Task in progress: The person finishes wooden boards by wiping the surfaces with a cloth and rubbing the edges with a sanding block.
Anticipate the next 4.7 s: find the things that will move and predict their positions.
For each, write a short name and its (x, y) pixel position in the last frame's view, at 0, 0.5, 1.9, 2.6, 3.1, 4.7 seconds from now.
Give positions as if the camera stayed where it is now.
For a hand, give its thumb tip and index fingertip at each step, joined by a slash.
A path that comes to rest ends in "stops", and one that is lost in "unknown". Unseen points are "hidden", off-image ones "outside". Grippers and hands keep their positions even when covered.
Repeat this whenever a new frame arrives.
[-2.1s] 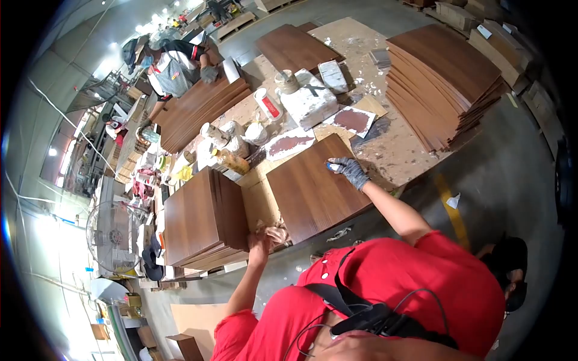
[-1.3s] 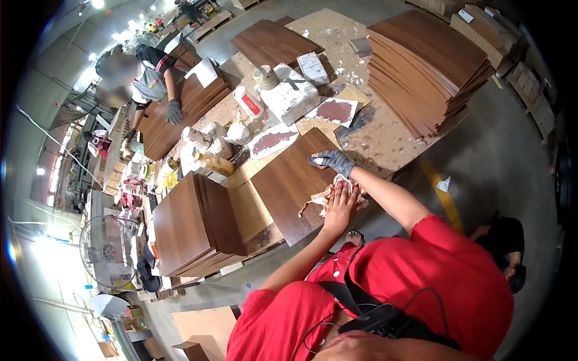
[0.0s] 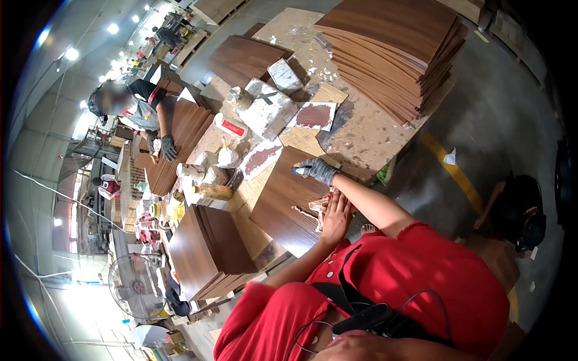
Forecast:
stained crumpled cloth: (323, 208) (323, 207) (275, 259) (286, 223) (277, 219) (278, 218)
small sanding block: (300, 170) (304, 170) (303, 167) (303, 165) (308, 153) (252, 204)
brown wooden board: (294, 199) (291, 194) (293, 201) (284, 197) (285, 193) (264, 216)
left hand: (348, 212)/(348, 195) (342, 220)/(345, 201) (284, 273)/(284, 260) (303, 235)/(296, 218) (290, 233)/(280, 217) (293, 222)/(282, 211)
right hand: (297, 171)/(293, 167) (302, 170)/(297, 166) (301, 163)/(299, 162) (303, 162)/(300, 160) (309, 154)/(307, 149) (257, 206)/(254, 203)

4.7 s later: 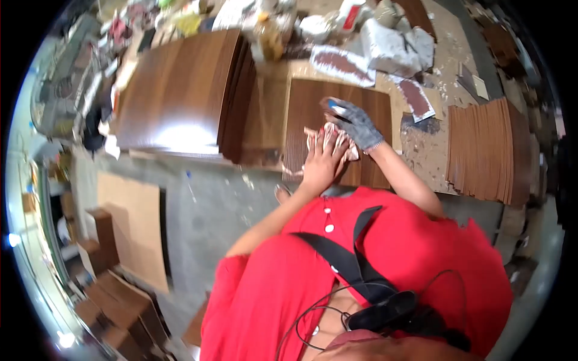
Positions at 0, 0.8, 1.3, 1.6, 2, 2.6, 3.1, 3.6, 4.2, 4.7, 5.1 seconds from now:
stained crumpled cloth: (332, 142) (345, 151) (342, 181) (346, 170) (347, 168) (342, 166) (345, 164) (348, 183) (349, 162) (351, 172) (354, 173)
small sanding block: (331, 106) (275, 166) (279, 143) (282, 122) (285, 117) (291, 75) (292, 75) (284, 148) (280, 179) (288, 105) (292, 75)
left hand: (343, 161)/(346, 142) (344, 185)/(347, 163) (342, 184)/(351, 172) (341, 185)/(356, 179) (341, 186)/(357, 176) (343, 188)/(352, 178) (344, 184)/(352, 173) (341, 188)/(350, 173) (350, 182)/(357, 165) (346, 188)/(359, 178) (347, 189)/(361, 177)
right hand: (337, 115)/(329, 105) (280, 172)/(276, 172) (284, 147)/(279, 145) (286, 129)/(282, 128) (288, 121)/(285, 121) (292, 77)/(292, 72) (291, 80)/(291, 75) (288, 152)/(285, 150) (284, 186)/(283, 181) (288, 108)/(288, 108) (289, 75)/(293, 74)

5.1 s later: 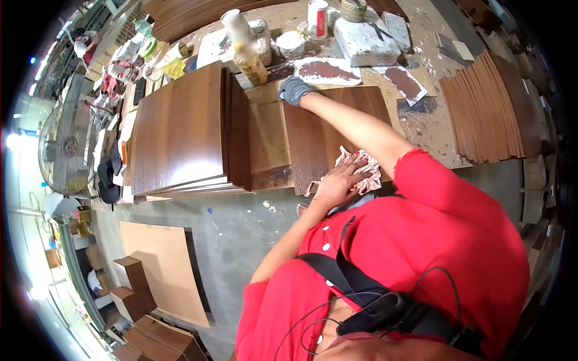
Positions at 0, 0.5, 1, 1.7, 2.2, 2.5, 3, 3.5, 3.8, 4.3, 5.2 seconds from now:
stained crumpled cloth: (361, 171) (366, 168) (367, 164) (365, 172) (296, 159) (270, 164) (282, 133) (307, 110) (375, 160) (346, 155) (230, 180)
small sanding block: (281, 94) hidden hidden (363, 82) (355, 53) (348, 125) (341, 97) (352, 60) (372, 120) (369, 127) (302, 69)
left hand: (359, 188)/(370, 174) (358, 188)/(374, 172) (356, 185)/(374, 169) (356, 185)/(371, 172) (292, 170)/(290, 151) (271, 162)/(265, 148) (276, 133)/(268, 118) (307, 114)/(303, 101) (365, 162)/(373, 148) (339, 165)/(346, 150) (206, 178)/(219, 162)
right hand: (278, 95)/(282, 92) (290, 92)/(297, 89) (332, 85)/(333, 85) (361, 83)/(361, 80) (368, 51)/(350, 53) (360, 111)/(342, 118) (351, 82)/(335, 87) (364, 55)/(348, 60) (380, 112)/(368, 115) (378, 125)/(368, 124) (321, 58)/(292, 71)

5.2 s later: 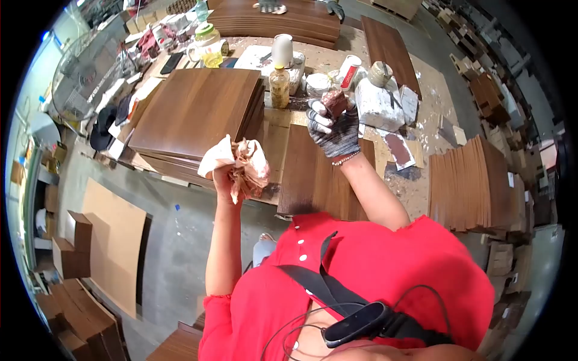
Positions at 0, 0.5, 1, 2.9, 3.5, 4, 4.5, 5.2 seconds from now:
stained crumpled cloth: (238, 165) (259, 153) (359, 171) (335, 171) (348, 174) (345, 173) (321, 154) (323, 154)
small sanding block: (334, 102) (334, 89) (366, 148) hidden (344, 116) (344, 120) (360, 97) (412, 25)
left hand: (219, 154)/(235, 147) (247, 145)/(256, 135) (354, 172)/(353, 160) (334, 197)/(330, 179) (343, 188)/(350, 170) (338, 186)/(346, 169) (320, 169)/(318, 151) (321, 168)/(317, 151)
right hand: (350, 100)/(328, 100) (345, 83)/(328, 84) (372, 146)/(368, 146) (293, 182)/(282, 170) (345, 124)/(344, 116) (342, 120)/(341, 119) (316, 104)/(312, 95) (424, 16)/(433, 2)

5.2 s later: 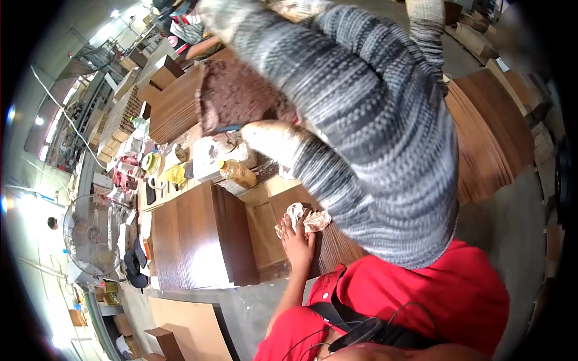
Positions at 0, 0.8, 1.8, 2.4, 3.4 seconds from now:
stained crumpled cloth: (305, 219) (307, 225) (316, 223) (319, 227) (329, 271)
small sanding block: (244, 95) (267, 197) (352, 159) (383, 218) (304, 165)
left hand: (311, 233)/(299, 219) (316, 238)/(305, 225) (318, 236)/(310, 221) (320, 238)/(311, 225) (326, 281)/(330, 267)
right hand: (248, 58)/(238, 20) (265, 195)/(267, 191) (350, 157)/(354, 156) (380, 217)/(385, 217) (300, 169)/(303, 158)

